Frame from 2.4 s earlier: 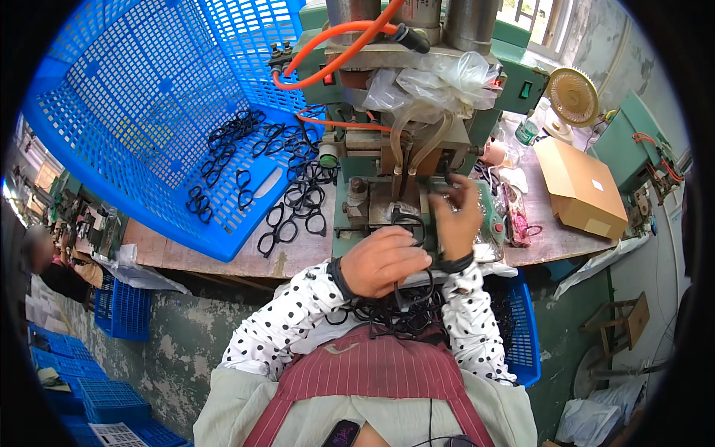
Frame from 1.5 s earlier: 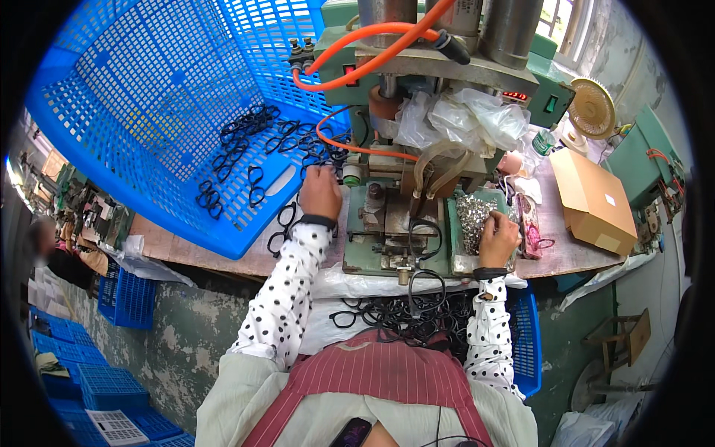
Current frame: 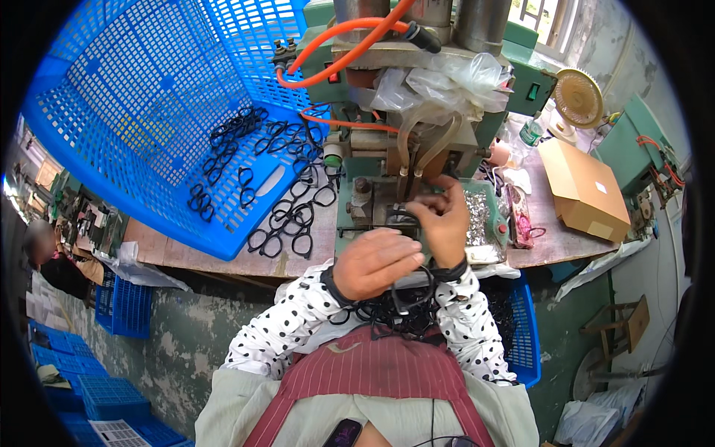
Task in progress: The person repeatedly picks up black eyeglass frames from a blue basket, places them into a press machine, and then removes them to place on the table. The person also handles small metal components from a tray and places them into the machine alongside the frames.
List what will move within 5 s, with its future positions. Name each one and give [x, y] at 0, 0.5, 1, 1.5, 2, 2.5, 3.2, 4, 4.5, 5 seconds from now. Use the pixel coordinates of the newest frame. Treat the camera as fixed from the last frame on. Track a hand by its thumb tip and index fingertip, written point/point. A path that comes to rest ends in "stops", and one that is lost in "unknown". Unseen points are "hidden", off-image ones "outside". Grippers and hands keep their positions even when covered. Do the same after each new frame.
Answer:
black eyeglass frame: hidden [314, 202] [314, 202] [315, 196] [269, 189] [319, 217] [398, 256] [418, 255] stops
black eyeglass frame: hidden hidden hidden hidden hidden hidden [265, 237] [265, 237] [266, 233] [328, 217]
left hand: [399, 263]/[418, 254] [410, 266]/[427, 251] [322, 208]/[322, 208] [301, 192]/[304, 208] [288, 190]/[287, 189] [313, 205]/[312, 188] [395, 260]/[412, 243] [398, 269]/[412, 255] [279, 226]/[270, 227] [324, 219]/[326, 209]
right hand: [417, 203]/[435, 181] [475, 233]/[486, 230] [475, 220]/[477, 217] [480, 219]/[483, 218] [461, 207]/[462, 202] [419, 211]/[425, 204] [414, 201]/[436, 183] [476, 212]/[480, 212] [480, 214]/[482, 209] [443, 207]/[446, 199]

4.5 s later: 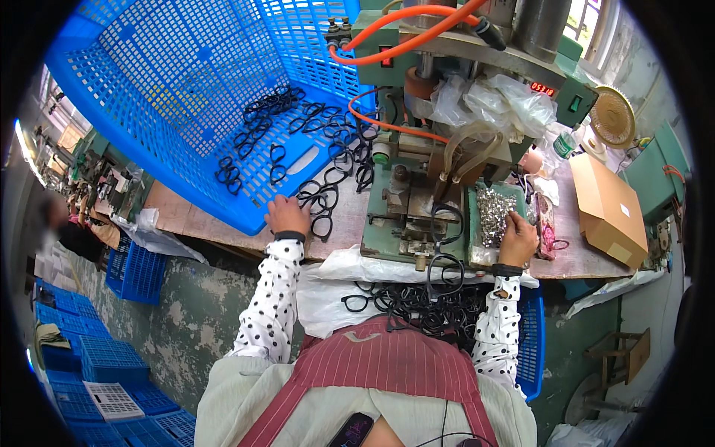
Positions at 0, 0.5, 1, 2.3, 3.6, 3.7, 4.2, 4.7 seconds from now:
black eyeglass frame: [293, 212] [362, 201] [432, 264] [441, 251] hidden hidden hidden hidden
black eyeglass frame: hidden hidden [345, 220] [340, 217] [441, 255] stops
left hand: [306, 206]/[297, 207] [357, 203]/[361, 193] [437, 276]/[457, 262] [344, 223]/[343, 217] [433, 266]/[462, 256] [433, 264]/[464, 255] [433, 266]/[459, 256] [313, 217]/[312, 207]
right hand: [508, 218]/[510, 214] [475, 206]/[479, 198] [443, 196]/[466, 183] [506, 217]/[508, 213] [474, 196]/[496, 180] [486, 196]/[507, 182] [495, 214]/[501, 214] [506, 211]/[508, 207]

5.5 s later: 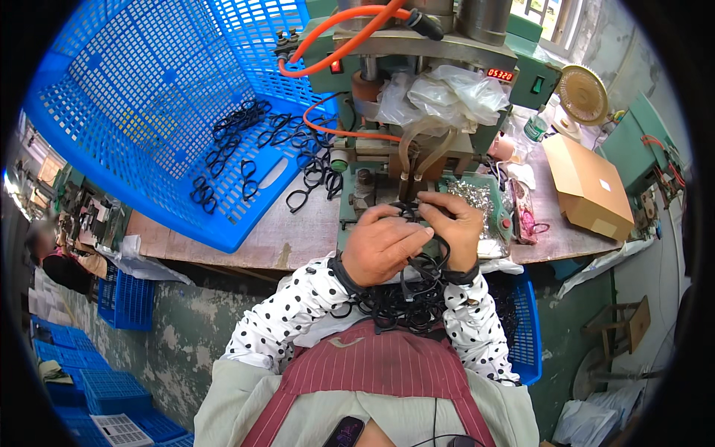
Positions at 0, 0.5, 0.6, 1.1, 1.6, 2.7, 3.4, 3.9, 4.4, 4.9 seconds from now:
black eyeglass frame: [404, 229] [415, 254] [418, 253] [421, 250] [421, 262] hidden hidden hidden hidden hidden
black eyeglass frame: hidden hidden hidden hidden hidden [345, 203] [347, 157] [419, 252] [414, 253] [413, 247]
left hand: [412, 247]/[429, 233] [406, 262]/[433, 251] [407, 262]/[434, 251] [409, 263]/[434, 251] [319, 169]/[323, 166] [344, 203]/[338, 188] [347, 165]/[344, 154] [408, 259]/[433, 249] [408, 269]/[424, 251] [332, 212]/[322, 209]
right hand: [423, 211]/[425, 195] [418, 195]/[443, 172] [456, 192]/[473, 176] [477, 214]/[483, 212] [488, 214]/[489, 209] [423, 203]/[430, 192] [408, 195]/[429, 178] [482, 207]/[493, 198] [477, 203]/[482, 204] [478, 203]/[481, 201]

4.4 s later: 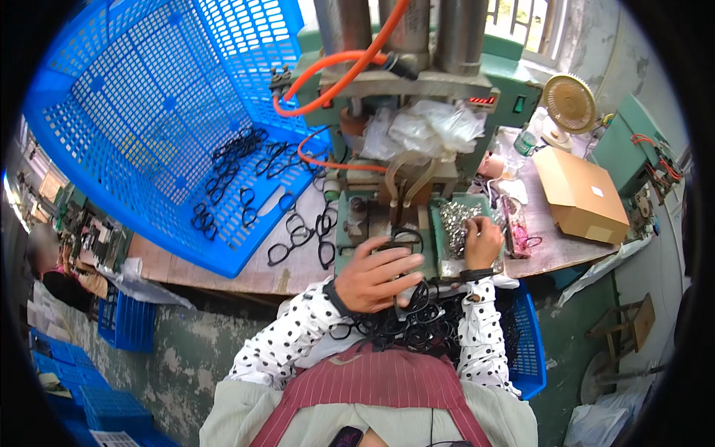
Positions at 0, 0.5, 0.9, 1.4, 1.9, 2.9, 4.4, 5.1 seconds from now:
black eyeglass frame: [325, 240] [326, 227] [305, 209] [355, 246] [413, 272] [415, 269] hidden hidden
black eyeglass frame: [289, 246] [289, 246] [289, 246] [289, 246] [289, 246] [292, 243] [406, 276] [407, 273]
left hand: [402, 289]/[416, 272] [329, 237]/[320, 234] [306, 215]/[298, 206] [373, 256]/[373, 246] [409, 282]/[425, 269] [304, 244]/[301, 237] [400, 282]/[420, 272] [404, 290]/[419, 272]
right hand: [469, 222]/[474, 223] [470, 222]/[473, 219] [463, 217]/[463, 215] [405, 224]/[424, 206] [431, 210]/[447, 190] [473, 222]/[475, 219] [422, 216]/[443, 193] [472, 223]/[475, 223]

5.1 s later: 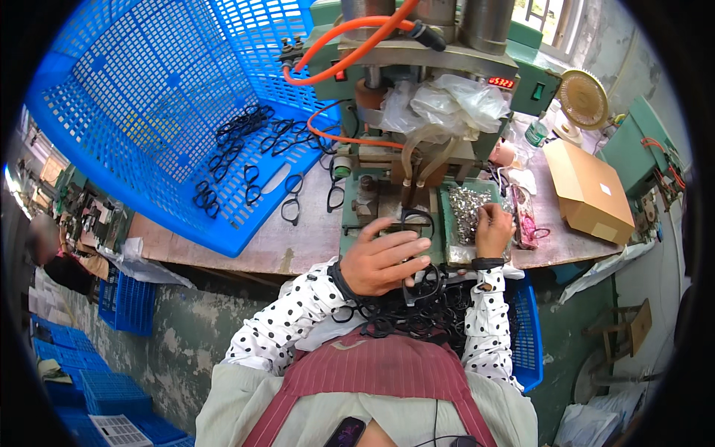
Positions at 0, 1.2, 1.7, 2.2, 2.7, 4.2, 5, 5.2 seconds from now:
black eyeglass frame: [292, 199] [408, 238] [419, 257] [422, 256] [423, 273] hidden hidden hidden
black eyeglass frame: hidden hidden hidden hidden hidden [343, 153] [420, 255] [420, 257]
left hand: [412, 275]/[429, 257] [417, 259]/[432, 241] [408, 274]/[436, 260] [410, 269]/[436, 258] [328, 161]/[330, 154] [341, 164]/[346, 151] [407, 265]/[437, 251] [406, 265]/[434, 253]
right hand: [481, 210]/[484, 210] [420, 215]/[436, 192] [444, 196]/[463, 175] [476, 225]/[485, 224] [490, 219]/[491, 219] [419, 207]/[420, 200] [486, 200]/[497, 191] [477, 223]/[484, 214]

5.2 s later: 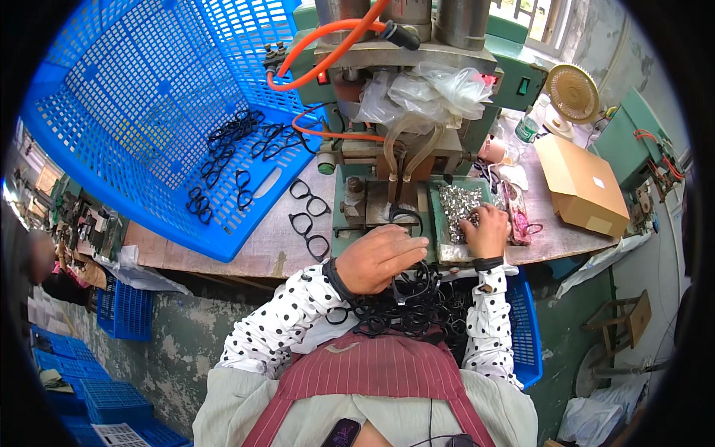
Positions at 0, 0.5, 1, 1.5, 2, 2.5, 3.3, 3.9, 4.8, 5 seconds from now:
black eyeglass frame: [309, 236] [309, 236] [303, 227] [322, 219] [351, 252] [409, 257] [405, 255] [405, 255] hidden hidden
black eyeglass frame: [309, 198] [309, 198] [309, 198] [309, 198] [309, 198] [309, 198] [309, 198] [294, 183] [412, 255] [409, 253]
left hand: [397, 266]/[424, 252] [372, 265]/[385, 251] [296, 240]/[303, 233] [326, 222]/[322, 213] [353, 246]/[353, 239] [401, 266]/[421, 256] [314, 179]/[302, 176] [293, 193]/[290, 189] [406, 269]/[425, 255] [403, 266]/[424, 252]
right hand: [469, 221]/[475, 212] [467, 214]/[471, 211] [471, 211]/[474, 209] [439, 205]/[438, 196] [395, 201]/[414, 182] [470, 211]/[481, 201] [464, 210]/[467, 208] [458, 204]/[458, 201] [461, 199]/[477, 185] [474, 212]/[486, 202]

